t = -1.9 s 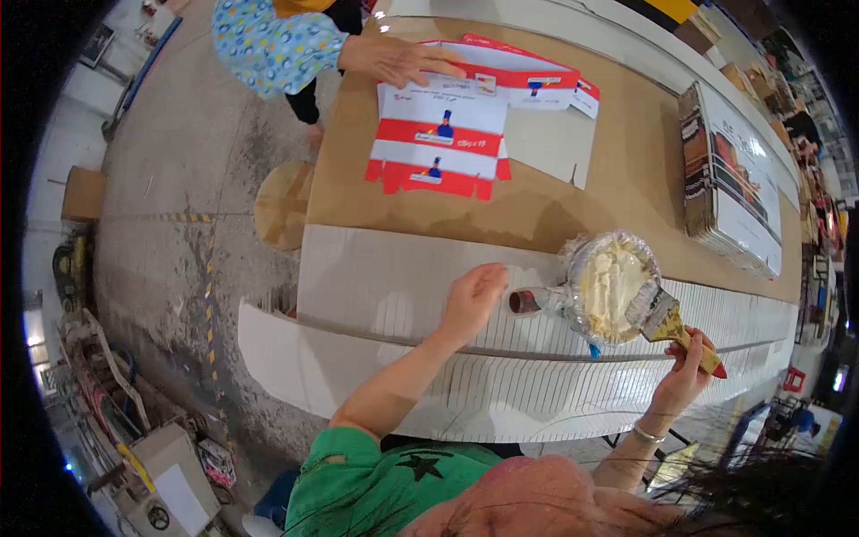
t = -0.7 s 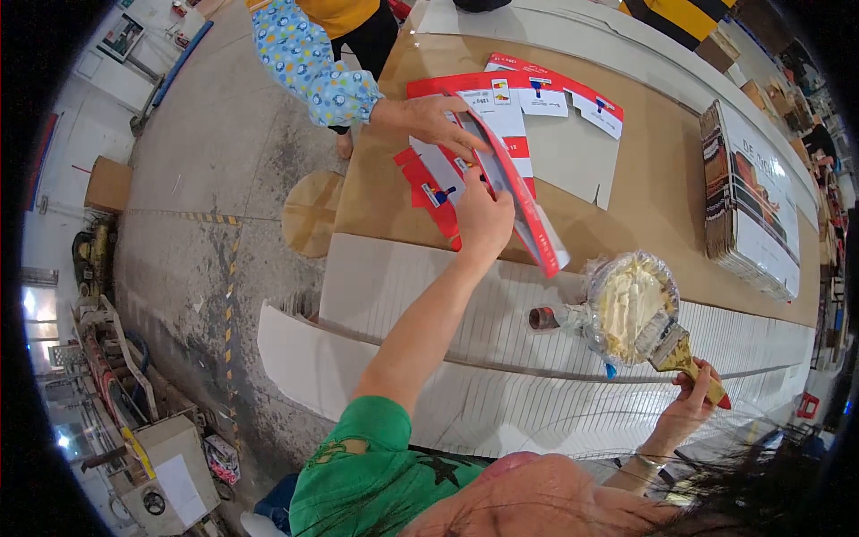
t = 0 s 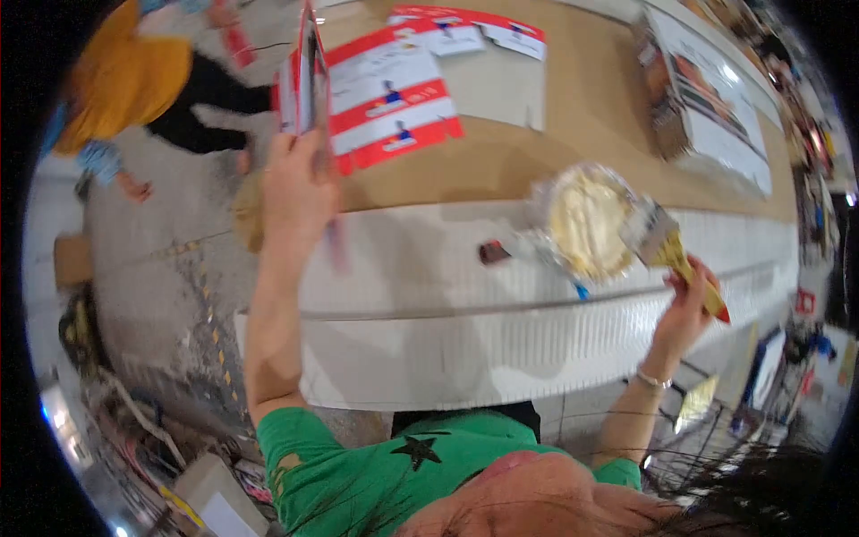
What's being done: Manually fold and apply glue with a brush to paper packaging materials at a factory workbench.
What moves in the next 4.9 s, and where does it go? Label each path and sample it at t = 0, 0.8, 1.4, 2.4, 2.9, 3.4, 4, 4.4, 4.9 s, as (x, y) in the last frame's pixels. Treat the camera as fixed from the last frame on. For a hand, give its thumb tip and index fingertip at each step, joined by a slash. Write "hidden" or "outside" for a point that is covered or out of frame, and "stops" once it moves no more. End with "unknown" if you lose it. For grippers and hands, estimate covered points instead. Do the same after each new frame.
red and white paper carton: (307, 114) (344, 173) (355, 228) (389, 536) (412, 487) (413, 475) (417, 478) (418, 482) (417, 468)
glue brush with yellow, red-tipped handle: (672, 254) (581, 259) (590, 232) (590, 232) hidden hidden hidden hidden hidden
left hand: (317, 164)/(319, 130) (357, 219)/(368, 185) (319, 345)/(320, 303) outside (377, 514)/(354, 508) (387, 506)/(360, 500) (377, 511)/(361, 504) stops
right hand: (701, 274)/(697, 262) (568, 297)/(565, 278) (372, 194)/(385, 123) outside (354, 515)/(347, 507) (360, 506)/(354, 498) (364, 509)/(360, 503) (365, 509)/(361, 500) (346, 486)/(343, 472)

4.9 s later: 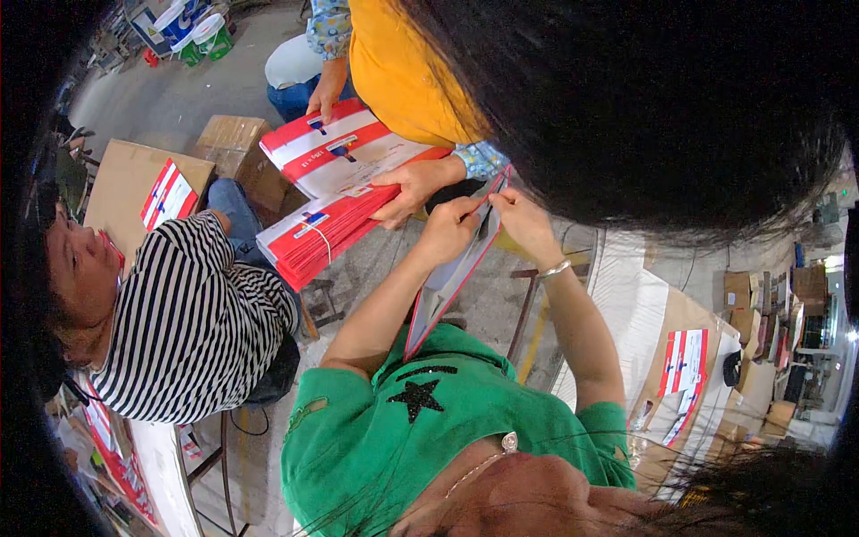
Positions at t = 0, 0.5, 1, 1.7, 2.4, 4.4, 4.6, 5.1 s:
red and white paper carton: (451, 271) (470, 268) (467, 270) (467, 277) (465, 277) (443, 274) (449, 268) (454, 276)
left hand: (476, 218)/(483, 209) (477, 213)/(486, 199) (473, 214)/(481, 196) (481, 218)/(489, 209) (483, 221)/(491, 216) (478, 224)/(489, 216) (481, 218)/(492, 210) (489, 215)/(500, 212)
right hand: (497, 199)/(498, 203) (505, 188)/(506, 183) (504, 183)/(508, 191) (503, 189)/(509, 192) (502, 201)/(511, 198) (508, 218)/(502, 211) (507, 215)/(503, 209) (517, 222)/(515, 208)

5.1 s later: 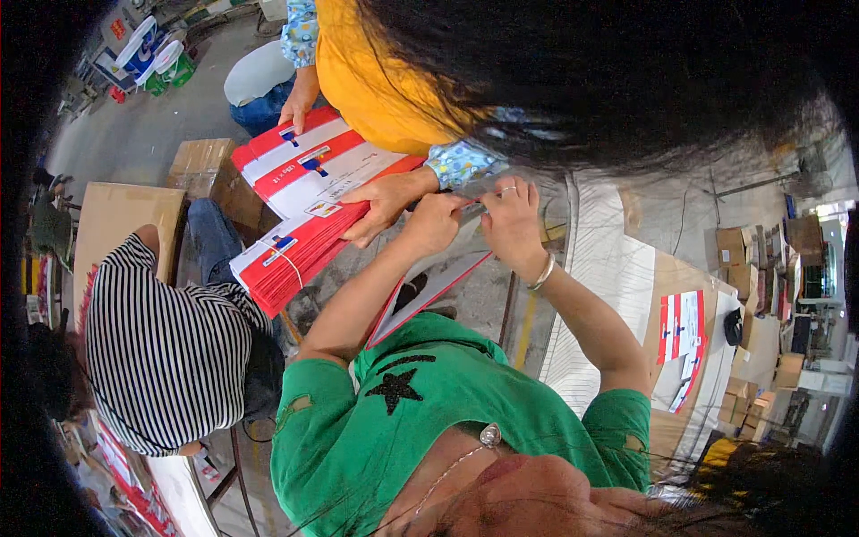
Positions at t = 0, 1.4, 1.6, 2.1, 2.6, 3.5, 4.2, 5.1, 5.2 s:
red and white paper carton: (432, 279) (451, 290) (461, 293) (497, 297) (517, 286) (478, 267) (448, 257) (431, 254) (431, 254)
left hand: (457, 211)/(470, 206) (466, 229)/(477, 215) (478, 228)/(493, 214) (522, 231)/(539, 219) (539, 229)/(556, 216) (526, 213)/(543, 208) (503, 206)/(518, 203) (494, 199)/(502, 198) (494, 199)/(502, 198)
right hand: (488, 213)/(483, 199) (492, 221)/(496, 219) (506, 224)/(512, 220) (557, 230)/(561, 228) (577, 234)/(585, 232) (550, 205)/(560, 201) (526, 198)/(536, 194) (520, 196)/(526, 192) (520, 196)/(526, 192)

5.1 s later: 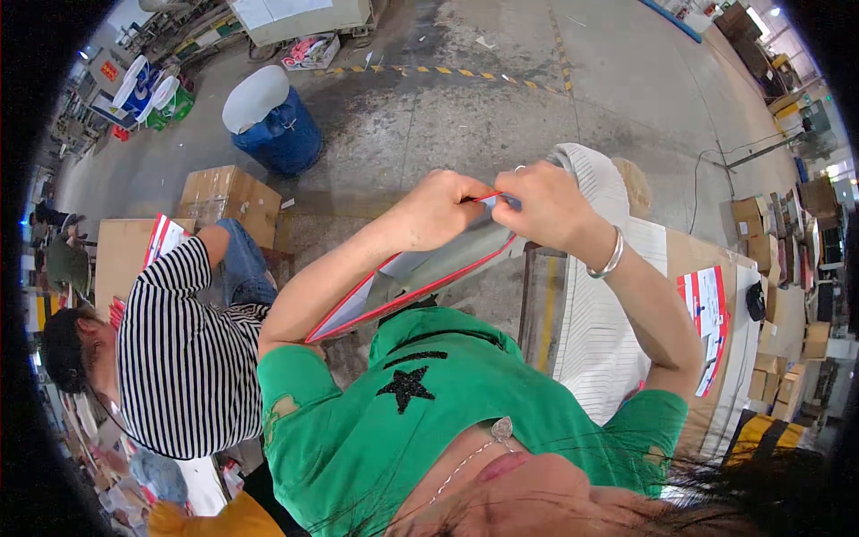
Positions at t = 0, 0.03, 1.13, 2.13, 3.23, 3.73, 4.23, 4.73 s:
red and white paper carton: (423, 271) (423, 271) (425, 270) (480, 223) (460, 187) (441, 161) (472, 171) (467, 172)
left hand: (478, 210)/(487, 207) (478, 210)/(487, 207) (475, 203)/(490, 194) (480, 168)/(498, 134) (462, 109)/(475, 103) (439, 94)/(443, 83) (466, 110)/(468, 103) (452, 101)/(454, 106)
right hand: (502, 204)/(509, 199) (503, 203)/(509, 199) (499, 199)/(504, 197) (561, 182)/(536, 159) (524, 129)/(516, 104) (487, 92)/(492, 64) (485, 93)/(482, 96) (471, 91)/(470, 96)

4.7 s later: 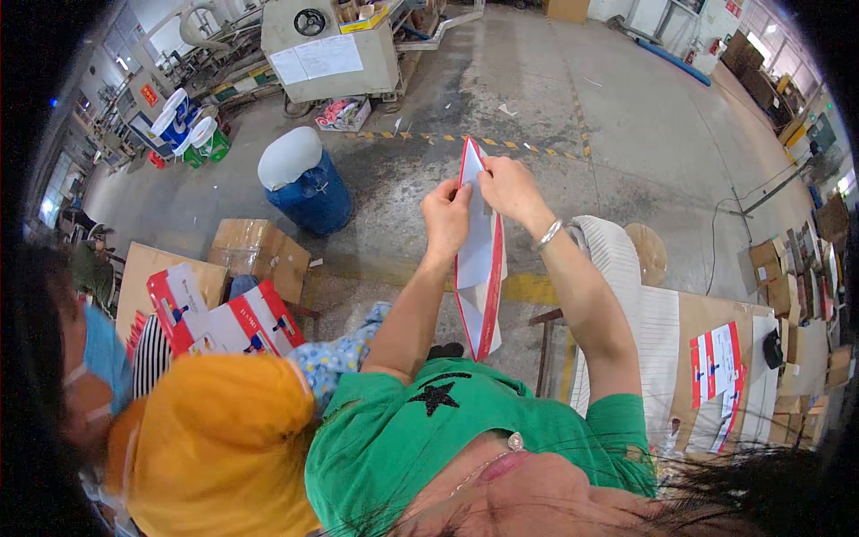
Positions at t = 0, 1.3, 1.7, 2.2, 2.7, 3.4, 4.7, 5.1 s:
red and white paper carton: (481, 252) (474, 270) (472, 277) (484, 285) (500, 285) (509, 282) (507, 260) (499, 251)
left hand: (468, 185)/(469, 188) (458, 200)/(455, 192) (460, 210)/(456, 208) (477, 225)/(476, 223) (502, 225)/(504, 221) (512, 225)/(515, 223) (496, 205)/(503, 202) (495, 194)/(496, 177)
right hand: (484, 175)/(485, 178) (477, 191)/(484, 194) (480, 197)/(488, 203) (495, 215)/(497, 212) (502, 214)/(502, 209) (517, 211)/(519, 207) (519, 172)/(533, 148) (514, 236)/(542, 186)

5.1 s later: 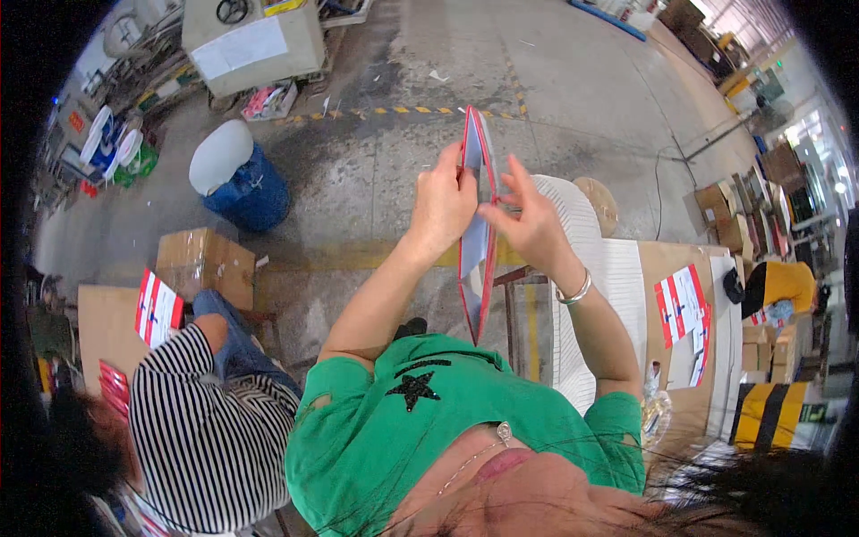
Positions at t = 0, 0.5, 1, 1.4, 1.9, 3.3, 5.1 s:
red and white paper carton: (478, 228) (496, 235) (515, 258) (661, 259) (667, 289) (633, 301) (646, 296)
glue brush with yellow, red-tipped handle: (650, 423) (650, 423) (650, 423) (650, 423) (656, 413) (671, 446) (653, 301)
left hand: (467, 170)/(465, 151) (479, 150)/(495, 103) (575, 185)/(582, 165) (715, 230)/(736, 248) (709, 317)/(714, 326) (604, 285)/(616, 277) (617, 274)/(617, 281)
right hand: (492, 211)/(515, 158) (538, 210)/(528, 189) (559, 231)/(554, 207) (665, 268)/(674, 253) (632, 412)/(645, 406) (670, 457)/(670, 456) (663, 328)/(661, 321)

